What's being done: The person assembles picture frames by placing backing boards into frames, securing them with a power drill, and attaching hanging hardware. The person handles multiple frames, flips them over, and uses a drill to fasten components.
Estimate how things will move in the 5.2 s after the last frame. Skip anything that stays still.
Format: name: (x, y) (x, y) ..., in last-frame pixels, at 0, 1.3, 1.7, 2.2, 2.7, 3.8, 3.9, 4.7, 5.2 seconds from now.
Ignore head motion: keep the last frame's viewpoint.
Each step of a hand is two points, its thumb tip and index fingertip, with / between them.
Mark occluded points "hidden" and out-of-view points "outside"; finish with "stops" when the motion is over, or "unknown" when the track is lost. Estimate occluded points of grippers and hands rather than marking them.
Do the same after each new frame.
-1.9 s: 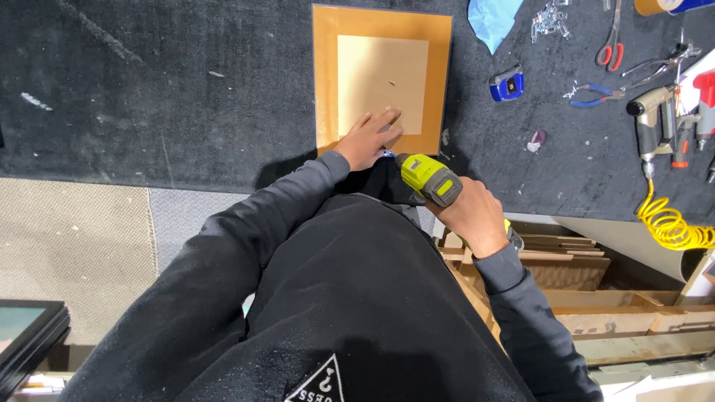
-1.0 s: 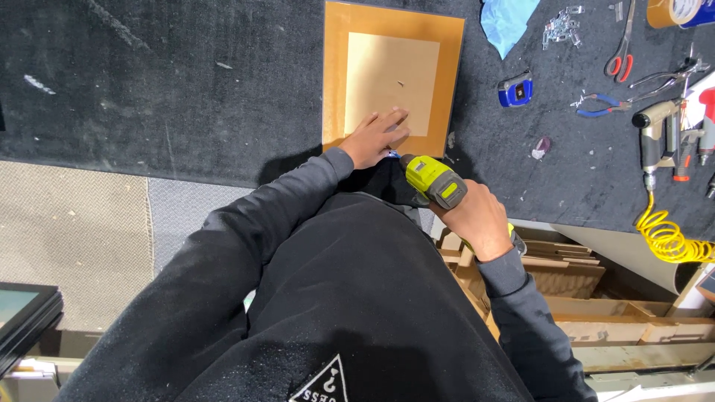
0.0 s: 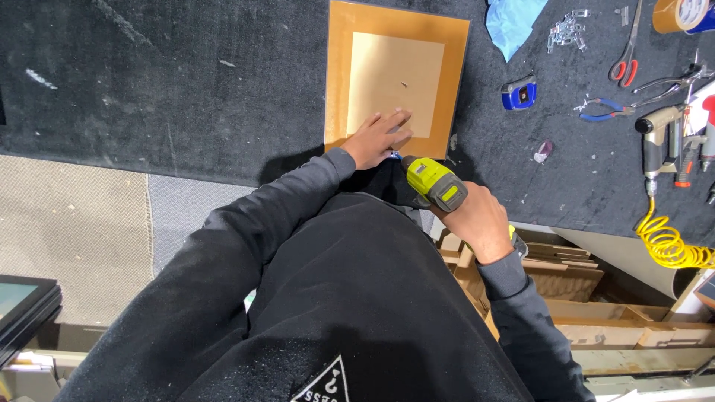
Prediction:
lime green cordless drill: (437, 185) (437, 185) (439, 200) (482, 201) (533, 210) (548, 187) (555, 197) (515, 268) (465, 275)
small screw: (404, 85) (404, 85) hidden hidden hidden (476, 153) (475, 148) (477, 164) (451, 179)
left hand: (390, 153)/(411, 134) (390, 154)/(412, 133) (396, 151)/(411, 123) (413, 94)/(409, 91) (430, 105)/(432, 104) (485, 163)/(487, 157) (482, 156)/(484, 151) (487, 159)/(488, 161) (464, 174)/(461, 182)
right hand: (431, 204)/(449, 200) (430, 205)/(451, 197) (439, 221)/(453, 205) (472, 222)/(489, 201) (520, 228)/(526, 205) (522, 204)/(540, 178) (523, 209)/(550, 190) (489, 272)/(507, 268) (451, 279)/(459, 286)

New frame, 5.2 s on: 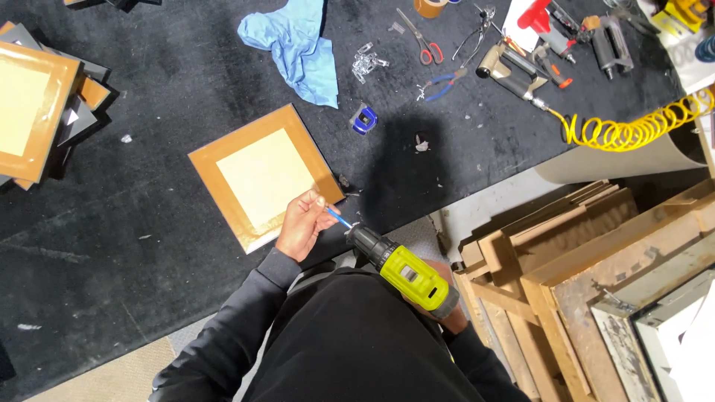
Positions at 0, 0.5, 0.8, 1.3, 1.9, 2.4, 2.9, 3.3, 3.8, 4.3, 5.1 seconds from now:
lime green cordless drill: (409, 274) (437, 249) (493, 197) (533, 128) (526, 140) (524, 128) (523, 127) (519, 130) (532, 125) (537, 128) (453, 170)
small screw: (325, 208) (344, 190) (401, 154) hidden hidden hidden hidden hidden hidden hidden hidden
small screw: hidden hidden hidden hidden hidden hidden hidden hidden hidden (422, 111) (340, 170)
left hand: (323, 198)/(327, 205) (344, 179)/(344, 189) (402, 141)/(402, 150) (438, 99)/(446, 108) outside outside outside (419, 121)/(414, 113) (408, 103)/(409, 103) (420, 111)/(421, 107) (338, 170)/(334, 163)
right hand: (400, 285)/(408, 287) (427, 260)/(428, 249) (486, 207)/(485, 189) (516, 142)/(516, 127) (510, 138)/(508, 123) (492, 155)/(490, 142) (504, 147)/(504, 135) (511, 145)/(511, 135) (517, 135)/(524, 125) (524, 146)/(524, 128) (443, 195)/(438, 181)

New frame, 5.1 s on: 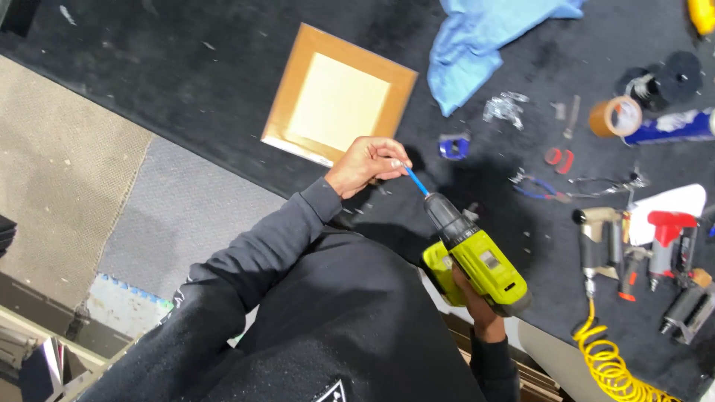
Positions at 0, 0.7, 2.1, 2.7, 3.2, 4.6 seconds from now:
lime green cordless drill: (480, 262) (382, 213) (304, 153) (310, 152) (309, 154) (302, 157)
small screw: (403, 165) (291, 122) hidden (313, 154) (314, 153) hidden
left hand: (402, 163)/(406, 155) (291, 119)/(297, 110) (313, 148)/(325, 150) (313, 149)/(323, 151) (314, 147)/(320, 152) (309, 151)/(321, 152)
right hand: (451, 271)/(460, 257) (353, 229)/(366, 213) (294, 169)/(326, 172) (294, 166)/(331, 167) (295, 166)/(332, 167) (300, 184)/(327, 167)

